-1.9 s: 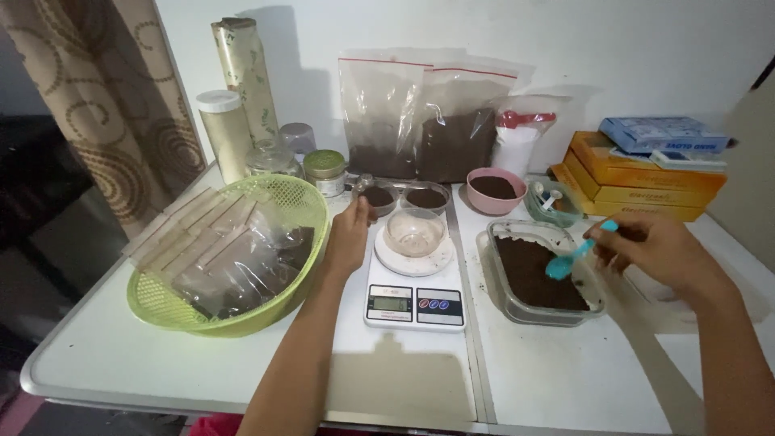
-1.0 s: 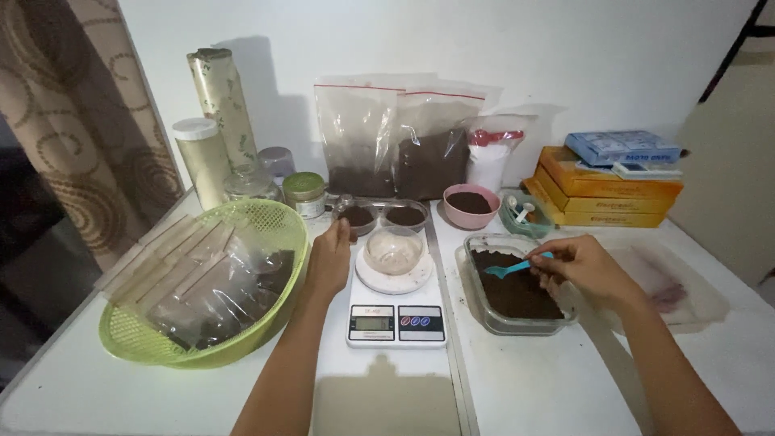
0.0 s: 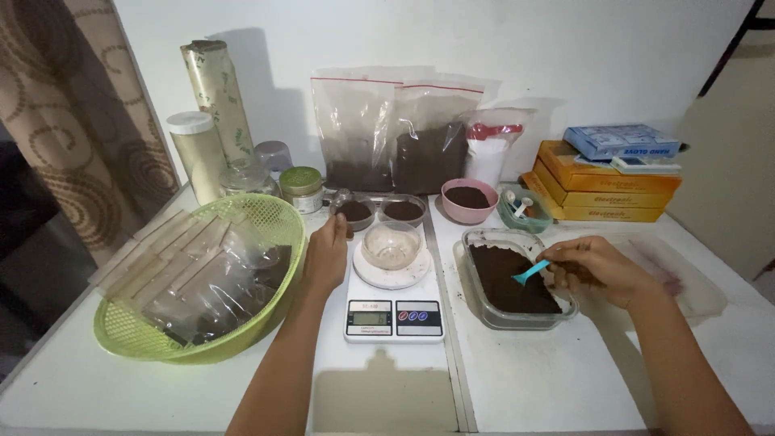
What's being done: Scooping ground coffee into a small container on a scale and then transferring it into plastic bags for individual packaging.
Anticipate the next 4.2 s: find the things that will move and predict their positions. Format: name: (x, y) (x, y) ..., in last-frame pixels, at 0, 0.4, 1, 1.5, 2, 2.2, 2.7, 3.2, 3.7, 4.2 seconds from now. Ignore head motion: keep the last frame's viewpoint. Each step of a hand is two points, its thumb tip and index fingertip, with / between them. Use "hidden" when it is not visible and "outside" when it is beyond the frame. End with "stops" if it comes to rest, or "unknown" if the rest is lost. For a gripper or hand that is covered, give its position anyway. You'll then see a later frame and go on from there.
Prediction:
turquoise plastic spoon: (534, 269) (534, 239) (442, 211) (497, 213) (504, 245) (509, 256) (528, 280) (533, 262) (525, 233) (426, 215)
right hand: (548, 258)/(536, 263) (560, 226)/(550, 228) (469, 202)/(465, 205) (519, 213)/(509, 211) (520, 242)/(516, 239) (528, 252)/(520, 252) (541, 271)/(531, 276) (554, 251)/(543, 254) (551, 224)/(545, 225) (444, 212)/(439, 209)

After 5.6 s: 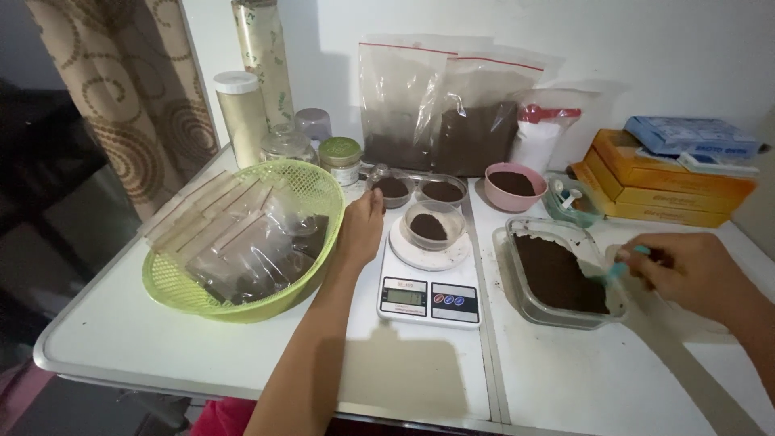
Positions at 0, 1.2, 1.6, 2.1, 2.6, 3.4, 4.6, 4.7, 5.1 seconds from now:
turquoise plastic spoon: (615, 270) (600, 276) (586, 233) (468, 205) (529, 205) (558, 237) (576, 283) (578, 278) (585, 252)
right hand: (623, 260)/(619, 264) (623, 263)/(611, 267) (616, 224)/(608, 223) (484, 198)/(481, 202) (551, 202)/(547, 203) (580, 236)/(572, 238) (593, 270)/(581, 274) (595, 268)/(585, 273) (612, 240)/(597, 243)

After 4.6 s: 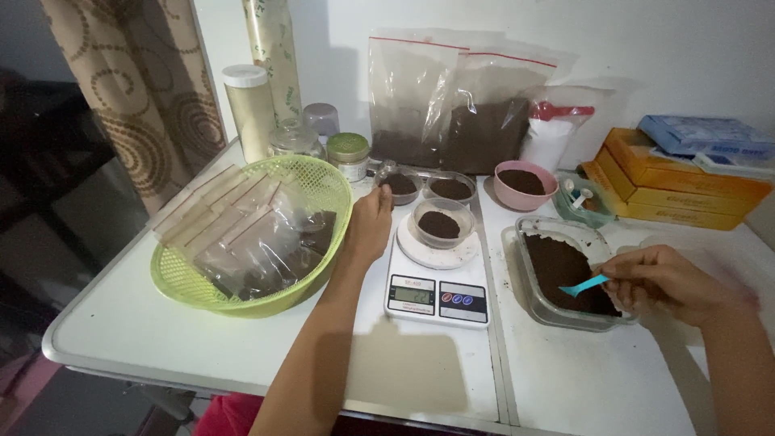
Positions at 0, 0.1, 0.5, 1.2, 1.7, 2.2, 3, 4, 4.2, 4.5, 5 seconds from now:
turquoise plastic spoon: (586, 285) (588, 279) (596, 253) (485, 202) (501, 195) (492, 208) (577, 232) (595, 289) (592, 274) (596, 255) (595, 254)
right hand: (604, 272)/(591, 276) (606, 270)/(595, 274) (624, 242)/(608, 245) (506, 197)/(503, 197) (526, 192)/(521, 190) (511, 206)/(509, 201) (592, 228)/(594, 236) (609, 285)/(598, 289) (615, 270)/(602, 270) (623, 250)/(614, 251) (617, 252)/(614, 249)

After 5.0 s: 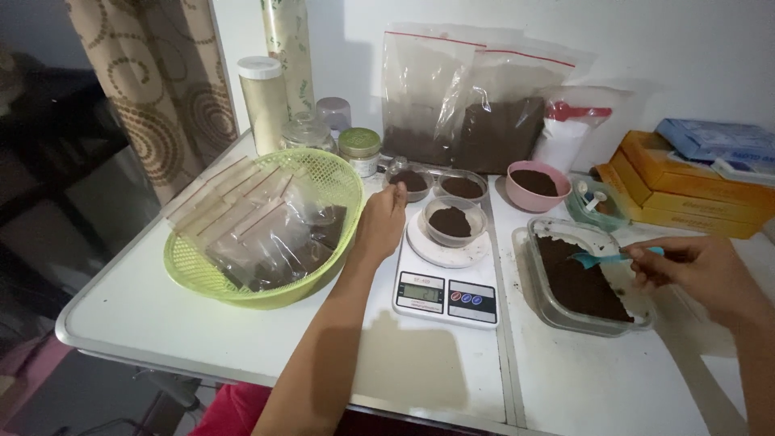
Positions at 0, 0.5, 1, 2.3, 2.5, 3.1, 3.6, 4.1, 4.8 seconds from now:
turquoise plastic spoon: (609, 258) (583, 218) (480, 213) (519, 202) (528, 202) (596, 219) (626, 253) (629, 280) (649, 277)
left hand: (403, 184)/(402, 211) (402, 183)/(403, 210) (397, 178)/(404, 208) (402, 183)/(403, 210) (402, 182)/(400, 211) (401, 183)/(401, 212) (403, 184)/(402, 211) (404, 180)/(403, 208) (568, 234)/(578, 219)
right hand: (631, 256)/(628, 254) (623, 220)/(615, 220) (492, 210)/(489, 211) (549, 202)/(545, 201) (560, 203)/(557, 204) (637, 225)/(634, 224) (652, 254)/(649, 247) (637, 271)/(630, 281) (722, 267)/(690, 312)

